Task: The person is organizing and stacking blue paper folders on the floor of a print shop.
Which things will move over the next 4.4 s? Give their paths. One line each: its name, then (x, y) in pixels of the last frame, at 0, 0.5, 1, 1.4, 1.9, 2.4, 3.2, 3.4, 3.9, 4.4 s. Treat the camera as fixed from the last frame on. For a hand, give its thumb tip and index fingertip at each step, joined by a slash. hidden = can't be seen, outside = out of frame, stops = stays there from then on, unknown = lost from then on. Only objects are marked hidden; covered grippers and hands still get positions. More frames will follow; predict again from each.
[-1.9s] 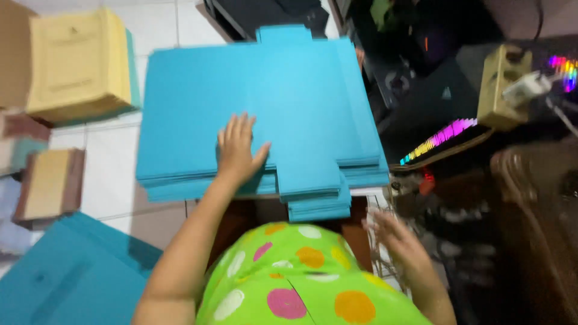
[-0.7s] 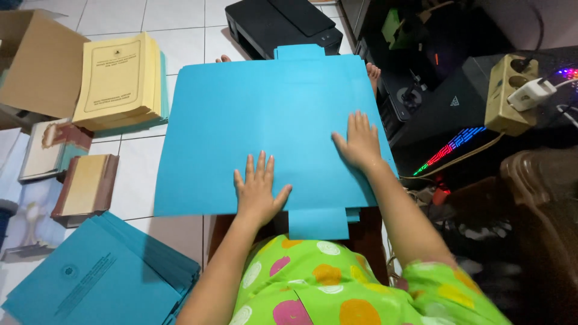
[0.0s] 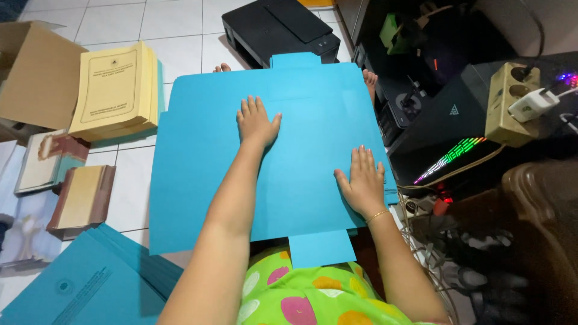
blue paper folder: (267, 165) (266, 168) (257, 164) (257, 163) (251, 171) (252, 169) (243, 138) (242, 137) (239, 137) (240, 133)
left hand: (280, 115)/(257, 100) (283, 192)/(262, 166) (282, 190)/(261, 163) (281, 189)/(260, 162) (285, 166)/(258, 145) (286, 175)/(263, 152) (272, 150)/(250, 131) stops
right hand: (336, 170)/(354, 151) (335, 172)/(368, 142) (311, 149)/(323, 124) (311, 107)/(332, 94) (321, 194)/(349, 171) (322, 190)/(351, 169) (345, 206)/(350, 164) (335, 205)/(344, 166) (324, 203)/(342, 164) (315, 153)/(341, 131)

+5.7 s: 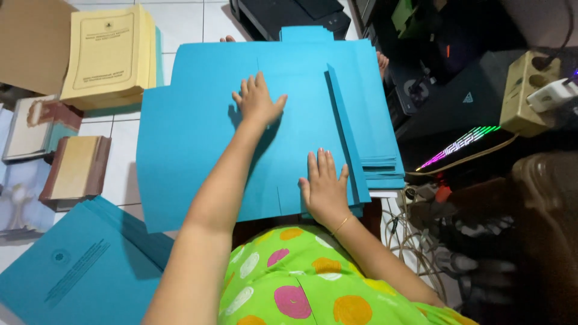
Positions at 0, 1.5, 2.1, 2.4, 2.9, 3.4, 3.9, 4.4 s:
blue paper folder: (251, 146) (256, 144) (253, 145) (301, 133) stops
left hand: (283, 99)/(259, 75) (256, 127)/(227, 110) (55, 139)/(123, 141) (267, 107)/(287, 90) (311, 141)/(305, 116) (309, 138)/(299, 114) (301, 130)/(276, 104) (278, 126)/(278, 106)
right hand: (302, 178)/(310, 154) (301, 177)/(313, 153) (319, 154)/(340, 123) (374, 112)/(361, 117) (340, 113)/(356, 105) (299, 86)/(302, 71) (331, 166)/(339, 145) (286, 124)/(283, 102)

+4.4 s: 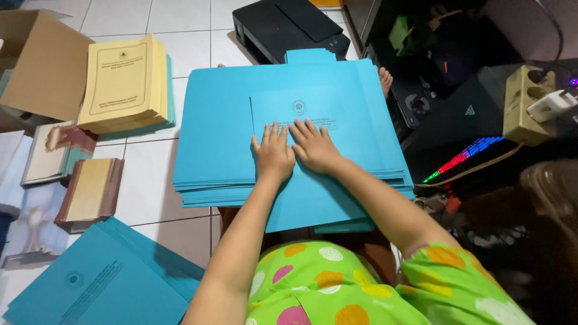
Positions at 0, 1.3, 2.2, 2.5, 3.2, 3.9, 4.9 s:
left hand: (285, 149)/(285, 129) (285, 148)/(284, 127) (285, 150)/(285, 129) (285, 149)/(284, 129) (303, 143)/(281, 122) (287, 120)/(265, 104) (327, 133)/(324, 113)
right hand: (294, 146)/(290, 125) (297, 157)/(294, 136) (335, 194)/(345, 172) (297, 179)/(296, 158) (330, 136)/(338, 119) (336, 156)/(344, 139) (338, 158)/(346, 139)

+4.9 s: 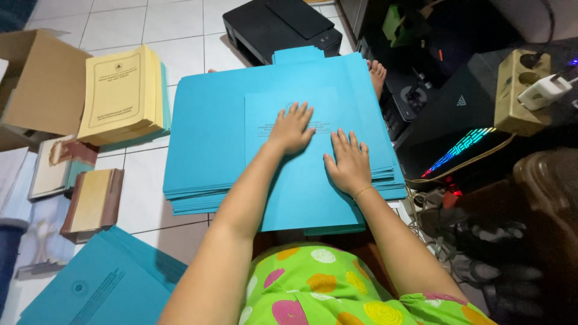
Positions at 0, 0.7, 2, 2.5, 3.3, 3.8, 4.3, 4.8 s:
blue paper folder: (301, 155) (300, 155) (300, 155) (303, 156) (301, 157) (298, 159) (204, 196) (107, 298)
left hand: (315, 130)/(311, 109) (279, 174)/(259, 152) (275, 143)/(253, 127) (323, 206)/(317, 178) (276, 127)/(255, 113) (257, 215)/(238, 194) (182, 261)/(168, 247) outside
right hand: (325, 154)/(333, 135) (326, 154)/(333, 134) (326, 155)/(334, 135) (328, 154)/(337, 135) (326, 156)/(334, 136) (325, 156)/(333, 136) (259, 192)/(260, 165) (163, 313)/(144, 301)

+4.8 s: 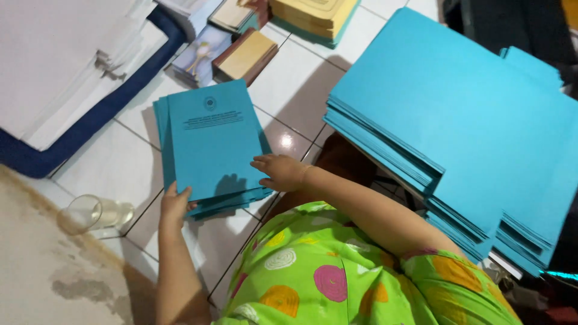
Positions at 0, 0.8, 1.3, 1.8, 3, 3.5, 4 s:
blue paper folder: (215, 138) (236, 132) stops
blue paper folder: (456, 126) (456, 126) (461, 121) (447, 129) (450, 128) (445, 135) (428, 125)
left hand: (188, 187)/(178, 181) (425, 148)/(441, 110) (461, 140)/(453, 105) (445, 158)/(439, 122) (482, 112)/(470, 82) (444, 151)/(437, 119) (448, 153)/(443, 120)
right hand: (262, 182)/(253, 163) (474, 172)/(494, 155) (513, 174)/(542, 171) (503, 163)/(532, 161) (497, 198)/(540, 199) (494, 198)/(547, 190) (506, 128)/(533, 128)

